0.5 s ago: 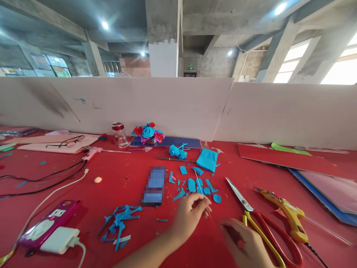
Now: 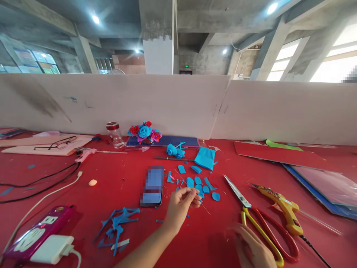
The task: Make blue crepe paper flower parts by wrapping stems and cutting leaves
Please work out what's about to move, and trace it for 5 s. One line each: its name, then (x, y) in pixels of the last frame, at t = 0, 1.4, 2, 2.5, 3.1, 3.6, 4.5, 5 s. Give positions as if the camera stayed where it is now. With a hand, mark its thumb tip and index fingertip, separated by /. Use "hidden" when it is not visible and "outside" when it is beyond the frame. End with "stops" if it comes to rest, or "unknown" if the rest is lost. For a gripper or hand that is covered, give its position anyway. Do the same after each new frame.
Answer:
yellow hot glue gun: (283, 204) (278, 201) (273, 190) (269, 179) (241, 185) (232, 189) (236, 190) (238, 192)
thin wire stem: (198, 199) (184, 183) (183, 182) (185, 178) (182, 178) (181, 181) (179, 173) (190, 183)
left hand: (198, 188)/(200, 193) (188, 181)/(190, 178) (187, 180)/(190, 178) (189, 183)/(195, 180) (185, 180)/(189, 174) (182, 178)/(184, 174) (176, 179)/(183, 170) (180, 187)/(189, 184)
right hand: (236, 236)/(228, 227) (280, 202)/(289, 219) unknown

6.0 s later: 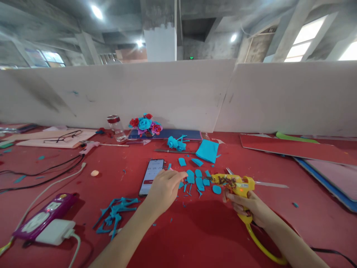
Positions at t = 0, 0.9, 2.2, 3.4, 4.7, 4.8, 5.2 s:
yellow hot glue gun: (239, 185) (235, 187) (296, 188) (288, 191) stops
thin wire stem: (189, 175) (189, 179) (188, 182) (213, 218) hidden hidden hidden
left hand: (177, 178)/(188, 176) (184, 181)/(189, 181) (193, 180)/(190, 183) (214, 224)/(217, 224) (214, 236)/(220, 244) (213, 236)/(220, 244) (213, 236)/(217, 242)
right hand: (227, 194)/(226, 200) (225, 195)/(224, 201) (290, 190)/(295, 197) (221, 203)/(221, 216) (216, 206)/(213, 211) (215, 206)/(212, 211) (216, 204)/(211, 205)

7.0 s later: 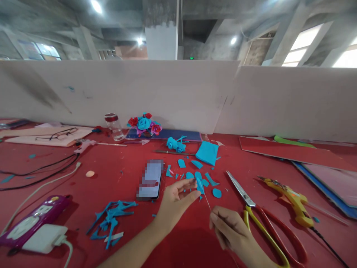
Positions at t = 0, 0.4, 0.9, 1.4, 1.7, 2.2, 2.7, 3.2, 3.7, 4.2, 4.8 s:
thin wire stem: (211, 212) (214, 220) (213, 220) (212, 222) (211, 222) (216, 215) (230, 202) (214, 205) (201, 207) stops
blue crepe paper petal: (199, 185) (199, 186) (198, 186) (196, 186) (194, 186) (206, 181) (228, 168) (205, 176) (188, 179) stops
left hand: (200, 192)/(198, 181) (198, 188)/(196, 180) (199, 189)/(199, 185) (197, 188)/(198, 186) (197, 189)/(197, 187) (192, 185)/(192, 185) (208, 184)/(207, 179) (195, 177)/(195, 179) (191, 184)/(193, 184) (192, 184)/(194, 186) (191, 185)/(189, 189)
right hand: (210, 211)/(213, 230) (209, 213)/(212, 233) (208, 213)/(212, 234) (206, 213)/(213, 235) (205, 214)/(214, 237) (213, 209)/(212, 228) (229, 194)/(226, 206) (213, 205)/(209, 217) (199, 206)/(208, 221) (200, 206)/(203, 223) (198, 208)/(202, 225)

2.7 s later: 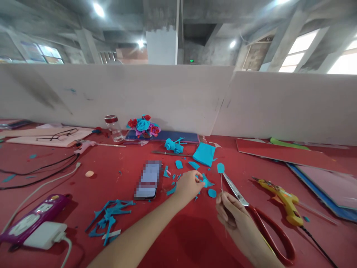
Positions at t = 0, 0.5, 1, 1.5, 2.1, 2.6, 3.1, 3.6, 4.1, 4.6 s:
thin wire stem: (223, 201) (207, 203) (195, 205) (195, 206) (194, 207) (195, 207) (196, 205) (195, 208) stops
blue crepe paper petal: (221, 168) (200, 176) (184, 179) (185, 181) (183, 181) (182, 180) (182, 178) (183, 181) (182, 178) (185, 181)
left hand: (203, 184)/(203, 179) (190, 176)/(190, 178) (186, 183)/(188, 183) (187, 183)/(189, 185) (186, 185)/(184, 188) (184, 182)/(183, 185) (180, 175)/(183, 180) (186, 182)/(185, 187) (181, 174)/(185, 178) (187, 183)/(187, 185)
right hand: (221, 193)/(219, 205) (206, 203)/(203, 215) (193, 204)/(202, 219) (194, 204)/(196, 220) (192, 206)/(196, 223) (193, 206)/(198, 222) (194, 205)/(196, 221) (193, 205)/(193, 217) (193, 204)/(192, 213) (193, 205)/(193, 216)

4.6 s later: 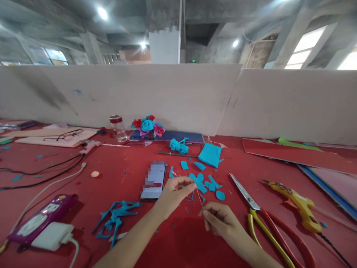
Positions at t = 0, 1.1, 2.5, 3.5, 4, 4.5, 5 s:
left hand: (196, 184)/(196, 187) (198, 190)/(195, 195) (193, 186)/(190, 180) (197, 189)/(193, 178) (196, 188)/(192, 177) (198, 191)/(196, 177) (198, 193)/(195, 182)
right hand: (203, 208)/(202, 220) (201, 216)/(203, 221) (205, 210)/(212, 224) (204, 209)/(206, 218) (201, 211)/(205, 219) (202, 212)/(205, 221) (200, 218)/(204, 224)

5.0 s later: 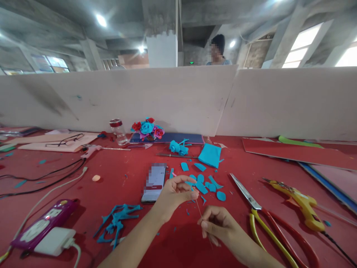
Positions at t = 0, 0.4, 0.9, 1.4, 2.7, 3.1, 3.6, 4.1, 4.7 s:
yellow hot glue gun: (301, 199) (301, 199) (301, 199) (301, 199) hidden hidden (284, 184) (245, 198) (244, 200)
thin wire stem: (202, 218) (202, 218) (201, 220) (205, 215) (197, 192) (190, 192) (191, 191) (193, 192) (193, 193)
left hand: (198, 194)/(195, 183) (197, 193)/(195, 179) (194, 187)/(194, 178) (199, 193)/(202, 192) (200, 188)/(200, 191) (195, 182)/(198, 188) (195, 183)/(196, 190) (197, 185)/(197, 195) (198, 185)/(197, 195)
right hand: (200, 219)/(204, 226) (199, 218)/(202, 226) (199, 221)/(201, 228) (203, 212)/(207, 220) unknown

